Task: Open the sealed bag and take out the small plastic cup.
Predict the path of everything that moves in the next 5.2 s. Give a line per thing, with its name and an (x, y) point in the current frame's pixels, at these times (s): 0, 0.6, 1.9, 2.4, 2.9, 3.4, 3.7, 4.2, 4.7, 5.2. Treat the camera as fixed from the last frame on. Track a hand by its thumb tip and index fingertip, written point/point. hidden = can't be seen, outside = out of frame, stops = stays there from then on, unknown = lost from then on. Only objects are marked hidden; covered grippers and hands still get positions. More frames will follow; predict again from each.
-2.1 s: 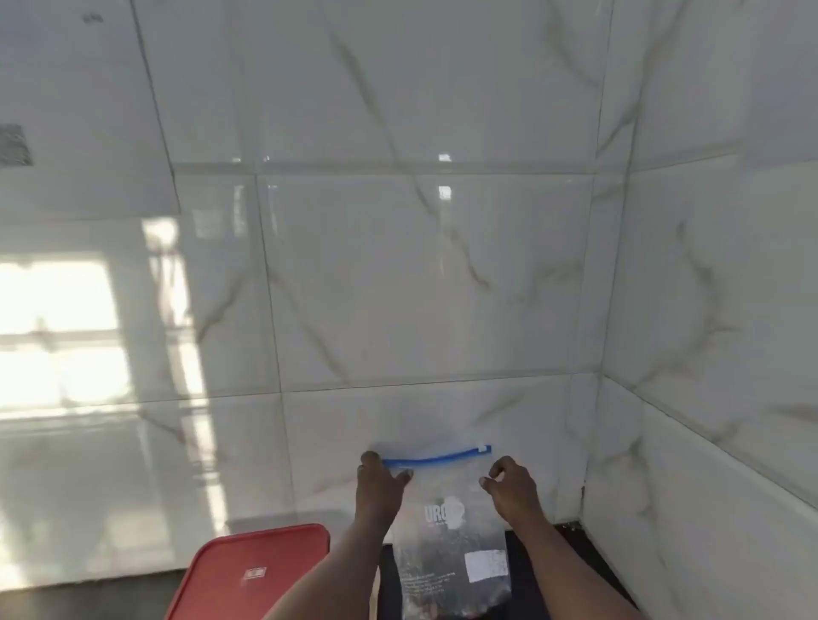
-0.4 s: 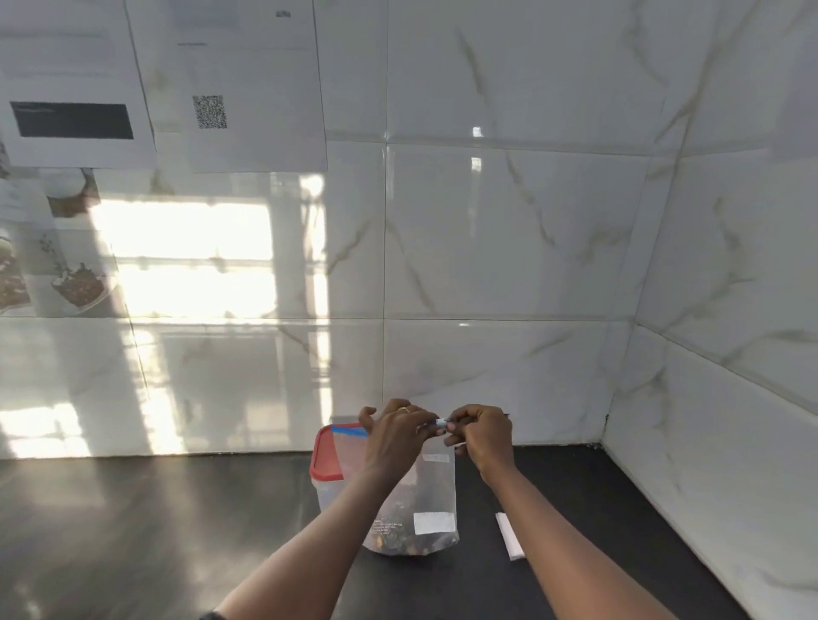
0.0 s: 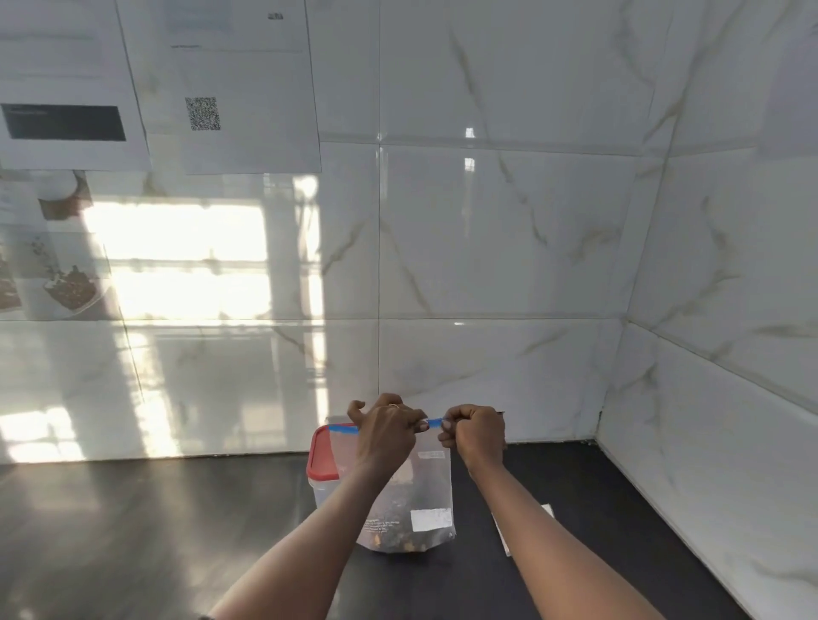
clear zip bag with blue seal: (412, 492) (391, 482) (382, 479) stops
small translucent white pouch cup: (506, 537) (506, 537) (529, 527) (535, 525) (507, 528) (514, 532) (496, 553) (498, 506) (477, 474) (484, 437)
left hand: (411, 412)/(422, 414) (319, 424)/(336, 426) (514, 551)/(501, 537) (508, 538)/(495, 532) (500, 496)/(508, 511) (495, 509)/(497, 526) (508, 507)/(490, 523) (515, 545)/(495, 481) (502, 489)/(479, 469) (506, 453)/(490, 433)
right hand: (458, 427)/(443, 423) (460, 433)/(447, 423) (543, 533)/(562, 537) (579, 526)/(573, 524) (506, 513)/(519, 515) (522, 509)/(510, 507) (510, 518)/(502, 514) (499, 521)/(491, 498) (501, 470)/(504, 480) (452, 485)/(457, 482)

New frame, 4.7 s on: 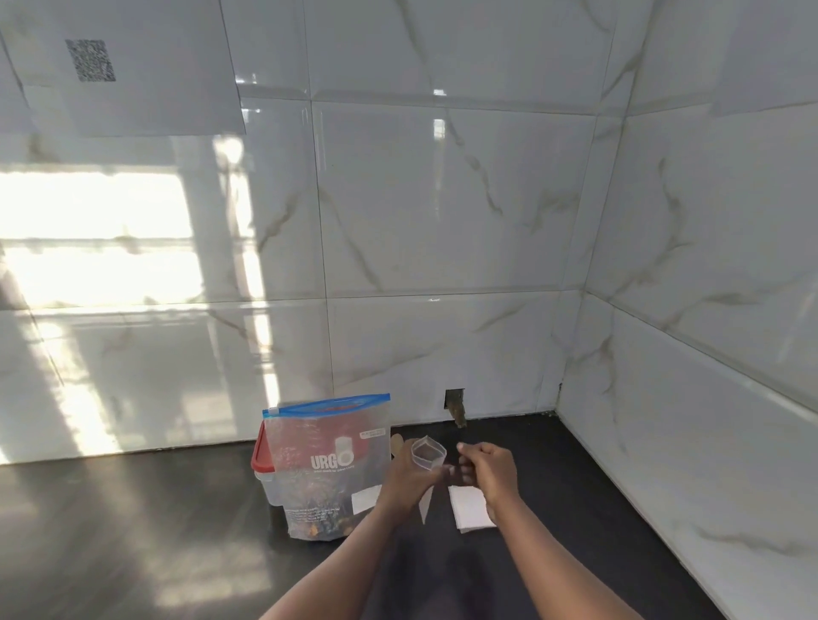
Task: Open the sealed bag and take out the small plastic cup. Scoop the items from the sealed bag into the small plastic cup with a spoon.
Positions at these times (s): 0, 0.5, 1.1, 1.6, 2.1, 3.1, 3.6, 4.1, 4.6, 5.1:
clear zip bag with blue seal: (329, 468) (329, 468) (329, 468) (329, 468) (348, 468) (444, 467) (451, 457) (444, 456) (427, 462) (425, 477)
small translucent white pouch cup: (428, 458) (437, 421) (443, 397) (352, 357) (345, 389) (440, 416) (439, 422) (433, 419) stops
wooden spoon: (396, 445) hidden hidden (450, 381) (446, 385) (561, 442) (510, 408) (486, 456) (460, 461) (438, 466)
left hand: (456, 471)/(433, 451) (460, 434)/(444, 414) (470, 409)/(449, 386) (360, 382)/(348, 340) (346, 411)/(340, 390) (435, 427)/(425, 411) (437, 436)/(427, 416) (434, 436)/(425, 420) (440, 438)/(420, 435) (431, 438)/(419, 427)
right hand: (456, 451)/(458, 461) (409, 467)/(415, 463) (403, 461)/(404, 457) (390, 383)/(408, 409) (404, 397)/(405, 405) (476, 476)/(537, 435) (515, 433)/(505, 441) (498, 451)/(485, 450) (468, 519)/(462, 494) (463, 455)/(454, 447)

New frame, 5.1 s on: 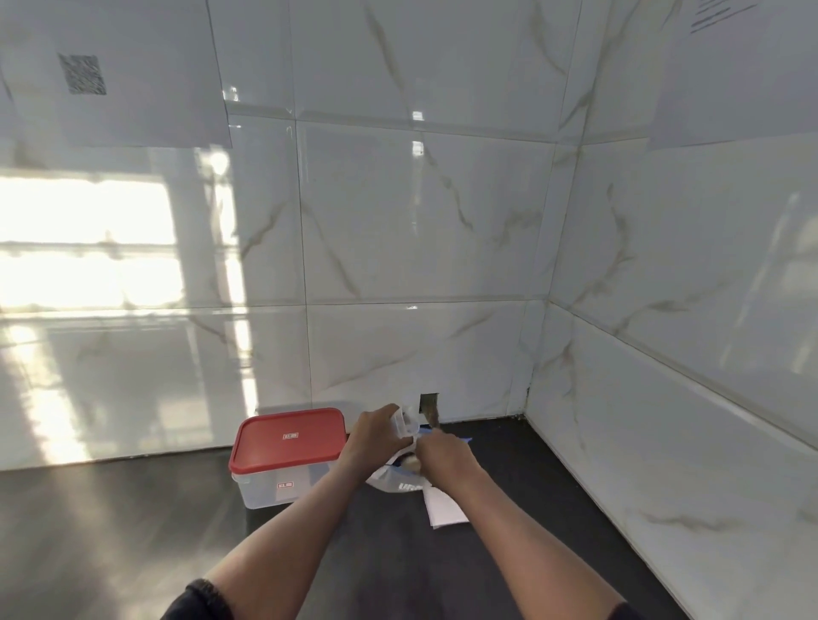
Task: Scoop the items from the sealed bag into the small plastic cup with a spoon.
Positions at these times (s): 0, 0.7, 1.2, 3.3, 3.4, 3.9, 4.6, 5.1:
small translucent white pouch cup: (404, 422) (399, 431) (397, 432) (383, 428) (380, 425) (372, 431) (392, 443) (387, 442)
wooden spoon: (412, 461) (405, 461) (400, 460) (386, 474) (387, 473) (410, 461) (448, 436) (408, 431)
left hand: (405, 435)/(394, 426) (407, 443)/(389, 432) (407, 445)/(389, 433) (401, 441)/(381, 407) (402, 439)/(376, 402) (395, 448)/(372, 417) (410, 466)/(391, 427) (408, 464)/(386, 426)
right hand: (434, 451)/(427, 445) (410, 463)/(412, 453) (414, 461)/(416, 453) (401, 464)/(391, 459) (403, 462)/(395, 461) (434, 447)/(433, 451) (490, 428)/(482, 427) (435, 413)/(422, 413)

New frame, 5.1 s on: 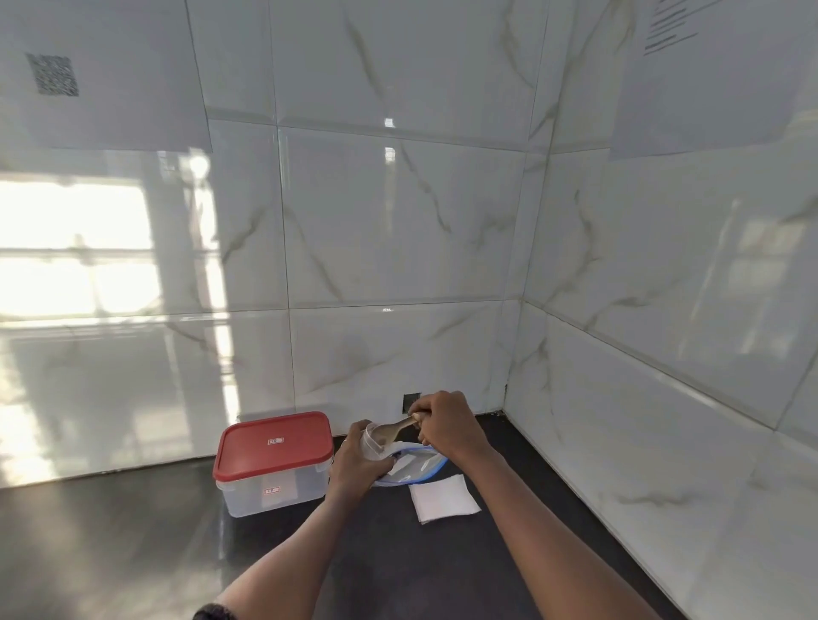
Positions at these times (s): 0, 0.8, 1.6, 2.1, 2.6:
wooden spoon: (396, 428) (405, 454) (390, 458) (382, 461) (376, 473)
left hand: (396, 461)/(373, 426) (388, 452)/(373, 430) (381, 452)/(370, 438) (377, 453)/(368, 444) (376, 456)/(365, 446)
right hand: (422, 409)/(410, 410) (426, 437)/(416, 436) (382, 472)/(391, 474) (392, 464)/(390, 460) (383, 467)/(385, 466)

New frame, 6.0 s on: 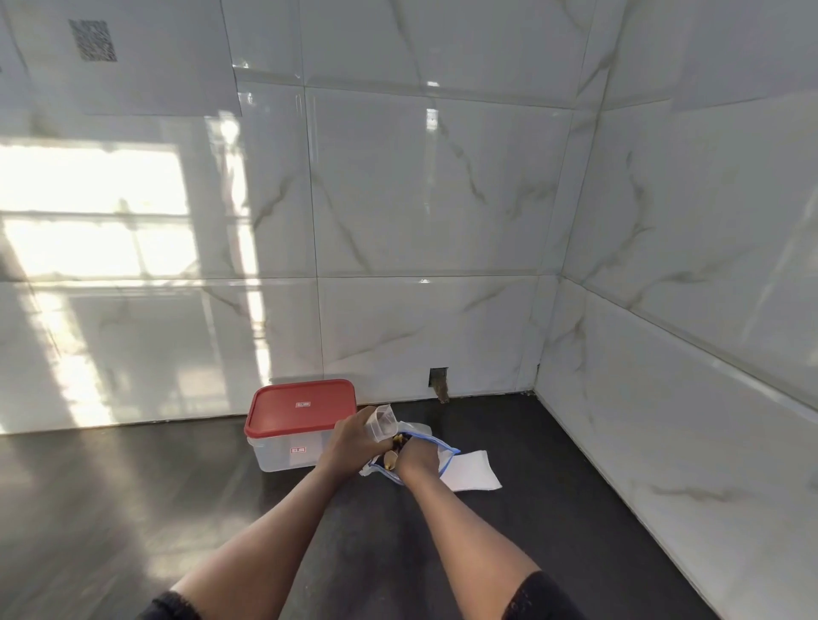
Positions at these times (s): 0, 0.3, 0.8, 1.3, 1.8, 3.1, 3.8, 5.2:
small translucent white pouch cup: (381, 423) (379, 423) (377, 423) (381, 424) (398, 422) (399, 414) (399, 419) (395, 410)
wooden spoon: (391, 459) (388, 459) (380, 460) (385, 461) (406, 455) (461, 421) (418, 411) hidden
left hand: (394, 440)/(384, 420) (390, 441)/(382, 418) (395, 436)/(382, 422) (395, 440)/(382, 425) (410, 436)/(397, 430) (418, 432)/(401, 399) (417, 435)/(405, 406) (410, 416)/(395, 394)
right hand: (406, 447)/(410, 444) (403, 444)/(406, 443) (395, 439)/(395, 438) (407, 449)/(389, 449) (431, 440)/(437, 439) (489, 411)/(484, 411) (430, 402)/(427, 403) (428, 437)/(420, 437)

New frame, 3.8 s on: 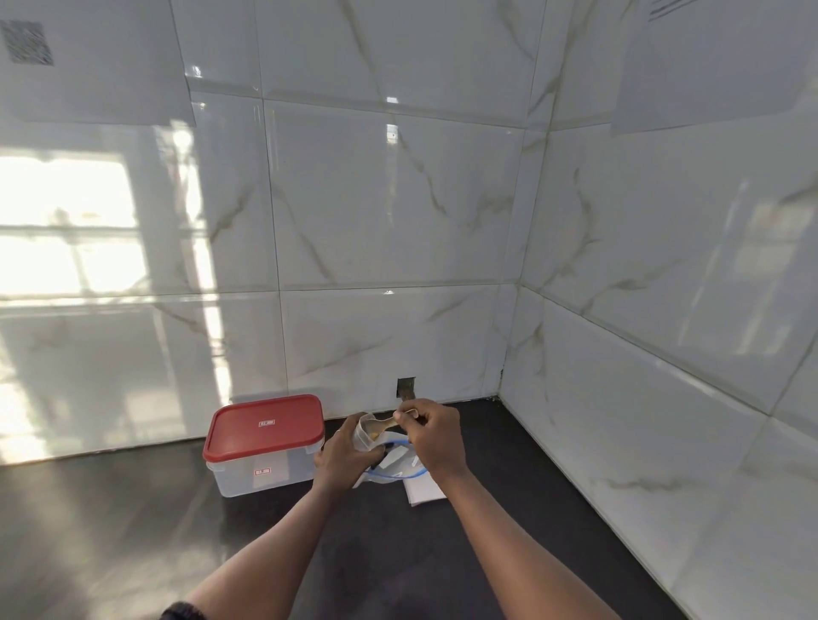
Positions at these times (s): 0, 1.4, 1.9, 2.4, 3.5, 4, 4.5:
small translucent white pouch cup: (368, 432) (364, 423) (368, 424) (360, 426) (347, 428) (352, 430) (358, 428)
wooden spoon: (387, 423) hidden hidden (374, 453) (356, 463) (359, 465) (371, 458)
left hand: (387, 448)/(374, 419) (379, 429)/(364, 407) (378, 430)/(367, 408) (372, 433)/(359, 409) (364, 440)/(351, 418) (369, 440)/(356, 419) (377, 437)/(360, 415)
right hand: (399, 413)/(396, 414) (398, 448)/(390, 449) (395, 447)/(393, 445) (381, 449)/(383, 448) (369, 456)/(376, 455) (371, 452)/(368, 453) (392, 448)/(397, 448)

